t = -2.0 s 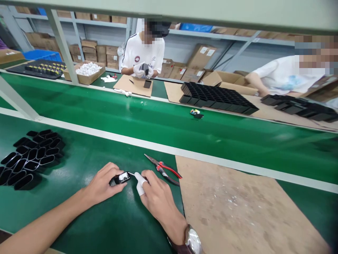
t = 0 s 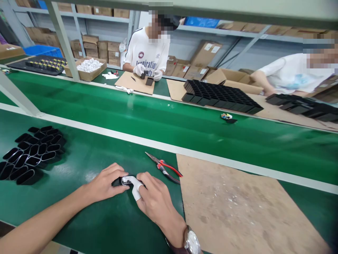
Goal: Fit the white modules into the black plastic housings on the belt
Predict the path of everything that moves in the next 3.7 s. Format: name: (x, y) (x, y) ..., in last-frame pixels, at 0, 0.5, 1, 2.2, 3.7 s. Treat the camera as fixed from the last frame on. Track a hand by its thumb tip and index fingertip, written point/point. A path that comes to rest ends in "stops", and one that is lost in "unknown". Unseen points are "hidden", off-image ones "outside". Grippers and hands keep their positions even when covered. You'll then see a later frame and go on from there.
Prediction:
black housing with white module: (121, 181) (124, 180) (127, 180) (134, 187) (123, 121)
metal tweezers: (136, 178) (143, 170) (142, 170) (150, 173) (150, 173)
left hand: (128, 185)/(130, 176) (127, 187)/(129, 173) (126, 182)/(127, 185) (131, 187)/(132, 179) (31, 182)/(23, 182)
right hand: (141, 185)/(138, 194) (150, 177)/(142, 175) (143, 171)/(139, 165) (129, 189)/(131, 168) (125, 185)/(118, 180)

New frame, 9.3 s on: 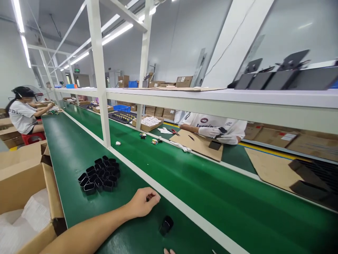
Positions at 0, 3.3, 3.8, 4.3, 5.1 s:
black plastic housing: (166, 225) (166, 225) (166, 225) (166, 225) (158, 221)
white module: (118, 143) (155, 166) (144, 159) (145, 202) outside
left hand: (160, 197)/(161, 201) (156, 175)/(154, 164) (146, 160)/(142, 155) (147, 209)/(148, 197) (170, 236)/(174, 230)

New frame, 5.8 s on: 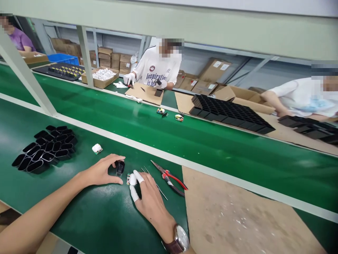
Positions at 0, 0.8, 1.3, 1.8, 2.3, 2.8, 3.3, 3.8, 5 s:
metal tweezers: (155, 183) (155, 183) (155, 183) (155, 183) (155, 183) (151, 177) (143, 181) (142, 183) (140, 178)
black plastic housing: (119, 168) (123, 176) (124, 178) (124, 179) (125, 181) (127, 177) (127, 180) (128, 181) (126, 176)
white module: (132, 180) (133, 180) (134, 181) (135, 182) (131, 180) (129, 176) (130, 179) (131, 180) (127, 174)
left hand: (121, 182)/(125, 159) (122, 182)/(133, 163) (122, 181)/(134, 164) (126, 184)/(136, 166) (127, 187)/(133, 167) (126, 183)/(133, 164) (128, 185)/(134, 165) (129, 186)/(136, 168) (123, 178)/(133, 164)
right hand: (135, 184)/(133, 171) (138, 185)/(138, 172) (139, 186)/(136, 171) (139, 188)/(136, 171) (134, 190)/(130, 184) (153, 180)/(150, 178) (149, 185)/(144, 187) (148, 190)/(143, 197) (149, 185)/(143, 189)

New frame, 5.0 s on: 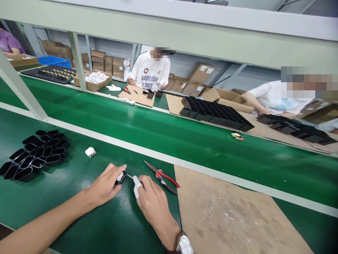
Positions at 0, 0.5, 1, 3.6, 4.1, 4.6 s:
metal tweezers: (134, 179) (135, 179) (132, 183) (147, 176) stops
black plastic housing: (121, 178) (123, 179) (122, 179) hidden (127, 148) (114, 133)
white module: (121, 176) (123, 177) (122, 177) hidden (129, 146) (114, 130)

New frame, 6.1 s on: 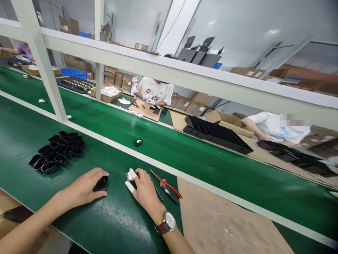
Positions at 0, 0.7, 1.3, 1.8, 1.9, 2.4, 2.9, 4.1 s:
white module: (130, 175) (139, 176) (143, 176) (139, 179) (139, 179) (140, 180) (136, 180) (137, 188)
black plastic housing: (100, 183) (124, 175) (123, 179) (123, 181) (123, 181) (125, 182) (128, 184) (134, 190)
white module: (69, 117) (69, 117) (69, 117) (69, 117) (69, 117) (69, 117) (69, 117) (123, 150)
left hand: (104, 191)/(108, 176) (123, 183)/(129, 163) (127, 190)/(129, 174) (127, 187)/(131, 174) (127, 187)/(131, 174) (127, 187)/(133, 176) (130, 191)/(134, 180) (124, 152)/(124, 144)
right hand: (131, 181)/(131, 175) (141, 182)/(140, 173) (142, 185)/(144, 174) (138, 189)/(138, 176) (138, 190)/(137, 177) (138, 189)/(135, 178) (135, 192)/(133, 189) (132, 193)/(130, 186)

